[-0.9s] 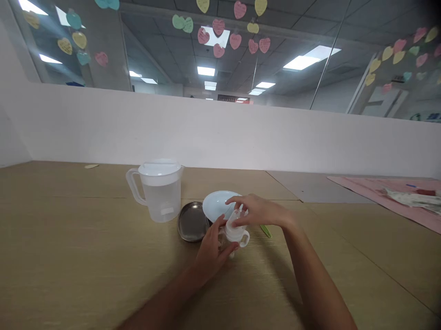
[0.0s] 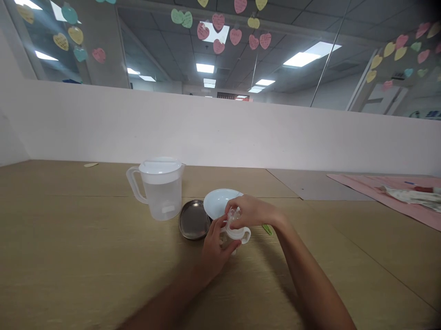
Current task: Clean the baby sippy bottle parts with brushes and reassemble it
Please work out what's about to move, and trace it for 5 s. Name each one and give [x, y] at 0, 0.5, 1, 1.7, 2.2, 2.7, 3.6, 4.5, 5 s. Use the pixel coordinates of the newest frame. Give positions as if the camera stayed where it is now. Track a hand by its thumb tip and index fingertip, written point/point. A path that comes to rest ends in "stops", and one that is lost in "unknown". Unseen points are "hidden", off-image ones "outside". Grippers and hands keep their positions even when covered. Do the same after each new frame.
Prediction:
clear dome bottle cap: [234, 216] [235, 217] [237, 219] [237, 218] [238, 216] [243, 197] hidden hidden hidden
white screw collar ring: [236, 231] [236, 231] [236, 231] [236, 231] [236, 231] [236, 231] [238, 228] [239, 224] [245, 199]
translucent silicone nipple: hidden hidden hidden hidden hidden [239, 219] [239, 219] [240, 218] [245, 194]
left hand: [239, 240]/[229, 217] [236, 240]/[222, 215] [239, 247]/[229, 216] [240, 244]/[233, 221] [242, 244]/[237, 222] [241, 244]/[235, 220] [241, 244]/[234, 221] [241, 243]/[234, 220] [241, 225]/[231, 200]
right hand: [234, 226]/[228, 219] [236, 226]/[229, 200] [242, 225]/[234, 202] [233, 231]/[222, 215] [233, 228]/[224, 209] [236, 194]/[236, 186] [232, 219]/[231, 216] [237, 214]/[229, 208] [251, 189]/[242, 184]

